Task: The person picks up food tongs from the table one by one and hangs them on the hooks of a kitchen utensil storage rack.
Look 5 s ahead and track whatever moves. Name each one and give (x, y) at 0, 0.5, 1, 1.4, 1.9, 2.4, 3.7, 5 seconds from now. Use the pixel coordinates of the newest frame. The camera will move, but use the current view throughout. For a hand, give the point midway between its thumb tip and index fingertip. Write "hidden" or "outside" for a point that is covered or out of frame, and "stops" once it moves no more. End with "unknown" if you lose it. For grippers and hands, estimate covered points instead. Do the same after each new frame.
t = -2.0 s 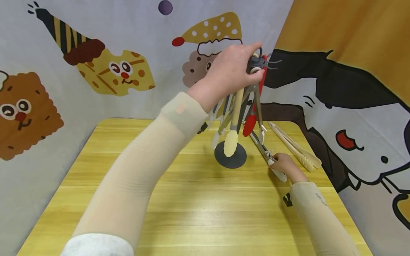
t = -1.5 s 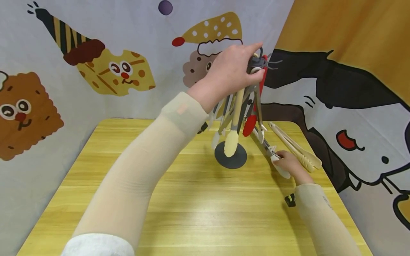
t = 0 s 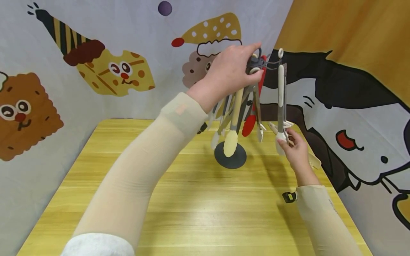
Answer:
steel tongs with white tips: (282, 102) (286, 98) (281, 103) (281, 102) (280, 103) (272, 104) (268, 105) (263, 102)
right hand: (283, 133) (281, 133) (279, 135) (279, 136) (278, 136) (276, 135) (267, 134) (269, 133)

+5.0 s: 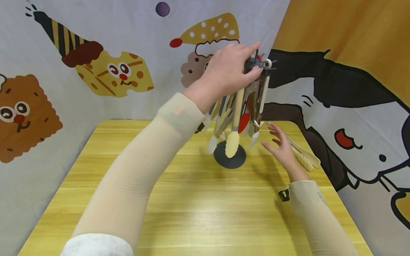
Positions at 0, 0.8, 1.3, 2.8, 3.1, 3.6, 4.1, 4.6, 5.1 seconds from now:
beige plastic tongs: (296, 148) (296, 148) (292, 144) (294, 145) (293, 145) (289, 141) (289, 127) (288, 113) (286, 108)
right hand: (268, 133) (281, 135) (290, 141) (304, 156) (303, 156) (300, 152) (296, 143) (293, 133) (290, 130)

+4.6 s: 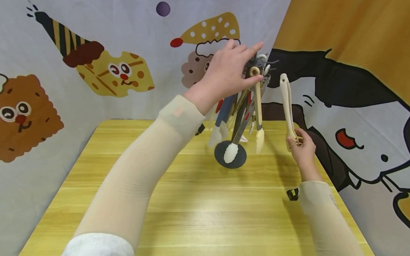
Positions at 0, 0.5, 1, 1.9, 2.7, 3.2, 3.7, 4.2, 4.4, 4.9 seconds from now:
beige plastic tongs: (288, 112) (287, 107) (289, 100) (289, 92) (287, 93) (285, 91) (278, 94) (275, 94) stops
right hand: (294, 132) (291, 130) (292, 126) (290, 122) (290, 122) (290, 120) (286, 121) (281, 120) (279, 120) (278, 120)

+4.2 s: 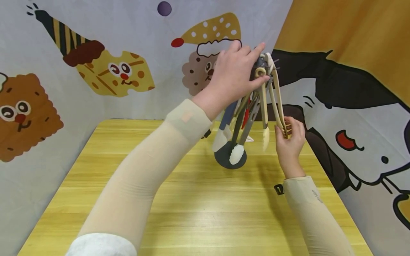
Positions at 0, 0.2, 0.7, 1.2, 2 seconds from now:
beige plastic tongs: (276, 95) (275, 95) (275, 94) (274, 95) (271, 88)
left hand: (269, 59) (269, 59) (269, 59) (269, 59) (261, 51)
right hand: (282, 121) (280, 121) (278, 121) (270, 123) (280, 126)

